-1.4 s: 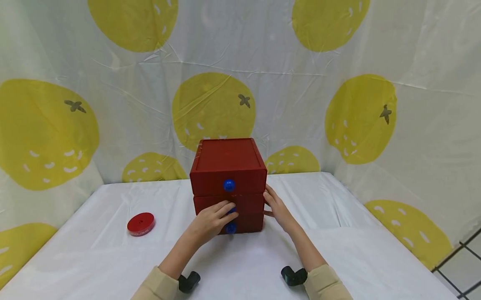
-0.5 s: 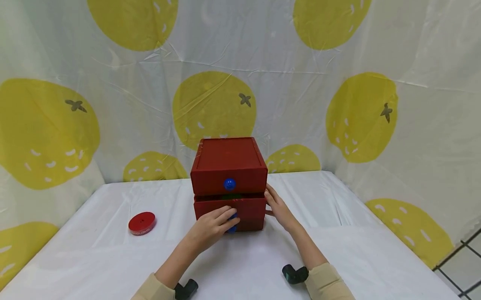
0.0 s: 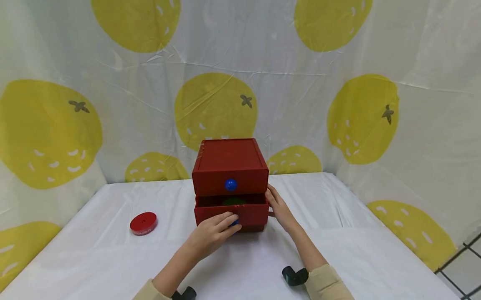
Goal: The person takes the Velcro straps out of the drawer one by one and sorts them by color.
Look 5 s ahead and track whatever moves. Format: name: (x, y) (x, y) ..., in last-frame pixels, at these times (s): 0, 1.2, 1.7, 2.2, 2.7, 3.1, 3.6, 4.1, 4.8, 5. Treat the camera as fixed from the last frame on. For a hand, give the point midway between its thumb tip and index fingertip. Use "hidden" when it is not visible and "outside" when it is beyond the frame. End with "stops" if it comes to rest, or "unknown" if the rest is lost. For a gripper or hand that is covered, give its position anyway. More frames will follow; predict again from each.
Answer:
red drawer with blue knob: (232, 215) (232, 223) (234, 229) stops
green Velcro strap roll: (234, 202) (234, 202) (234, 202) (234, 202) (234, 202) (234, 202) (234, 202) (234, 202) (237, 226) (238, 226)
left hand: (243, 230) (243, 248) (247, 260) (246, 264) (250, 263) (251, 252) (245, 234) (240, 220) (245, 232) (246, 234)

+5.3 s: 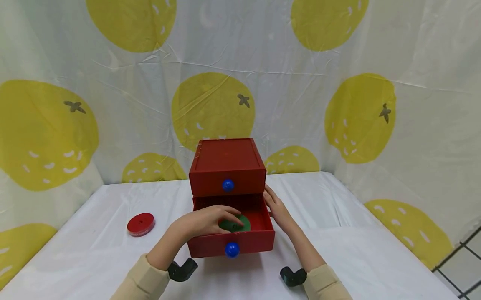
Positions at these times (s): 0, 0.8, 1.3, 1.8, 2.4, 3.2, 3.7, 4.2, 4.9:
green Velcro strap roll: (234, 225) (236, 225) (236, 224) (236, 221) (233, 217) (222, 212) (211, 208) (193, 208) (157, 217)
left hand: (243, 233) (245, 236) (246, 236) (247, 231) (241, 226) (229, 224) (219, 220) (203, 219) (166, 228)

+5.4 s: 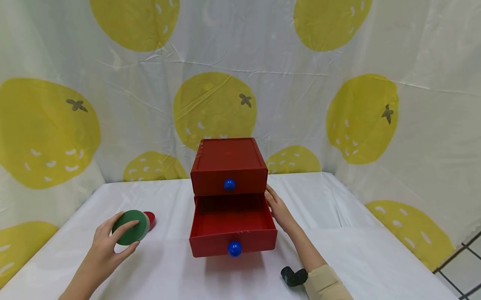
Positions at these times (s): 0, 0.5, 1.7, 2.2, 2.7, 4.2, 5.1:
green Velcro strap roll: (131, 227) (124, 237) (130, 246) stops
left hand: (144, 234) (135, 242) (141, 248) (142, 247) (160, 231) (208, 240) (224, 256)

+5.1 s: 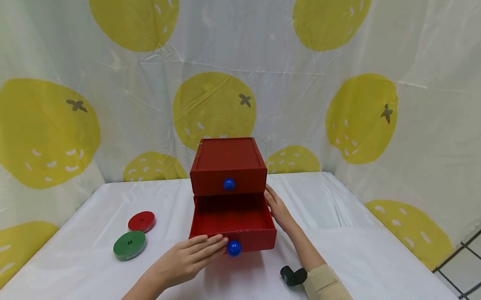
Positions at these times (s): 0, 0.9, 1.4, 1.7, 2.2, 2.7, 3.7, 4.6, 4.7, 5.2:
red drawer with blue knob: (232, 228) (230, 224) (231, 224) (231, 224) (228, 221) (229, 216) (228, 207) stops
left hand: (223, 255) (222, 246) (222, 246) (224, 247) (220, 244) (221, 234) (223, 224) (224, 221) stops

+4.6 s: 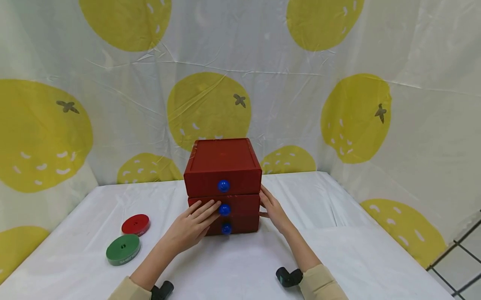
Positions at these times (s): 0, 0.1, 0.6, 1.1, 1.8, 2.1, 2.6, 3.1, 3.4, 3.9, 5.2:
red drawer with blue knob: (225, 226) (225, 226) (225, 226) (225, 226) (225, 226) (225, 226) (225, 225) (225, 225) (225, 225) (225, 227) (225, 236)
left hand: (219, 223) (219, 223) (219, 221) (222, 223) (233, 237) (233, 239) (233, 238) (233, 236) (233, 236) (234, 240) (234, 256)

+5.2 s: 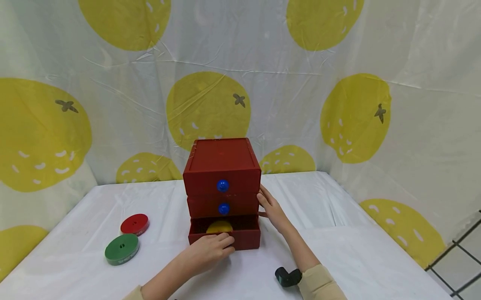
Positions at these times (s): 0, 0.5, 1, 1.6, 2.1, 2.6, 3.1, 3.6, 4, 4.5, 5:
red drawer with blue knob: (224, 236) (224, 242) (225, 246) (226, 250) (226, 252) (227, 253) (228, 254) stops
yellow Velcro strap roll: (219, 227) (219, 227) (219, 227) (219, 227) (219, 227) (219, 227) (219, 227) (219, 227) (219, 227) (219, 227) (232, 254)
left hand: (233, 256) (235, 267) (235, 278) (239, 293) (240, 297) (241, 299) outside outside outside (234, 255) (231, 262)

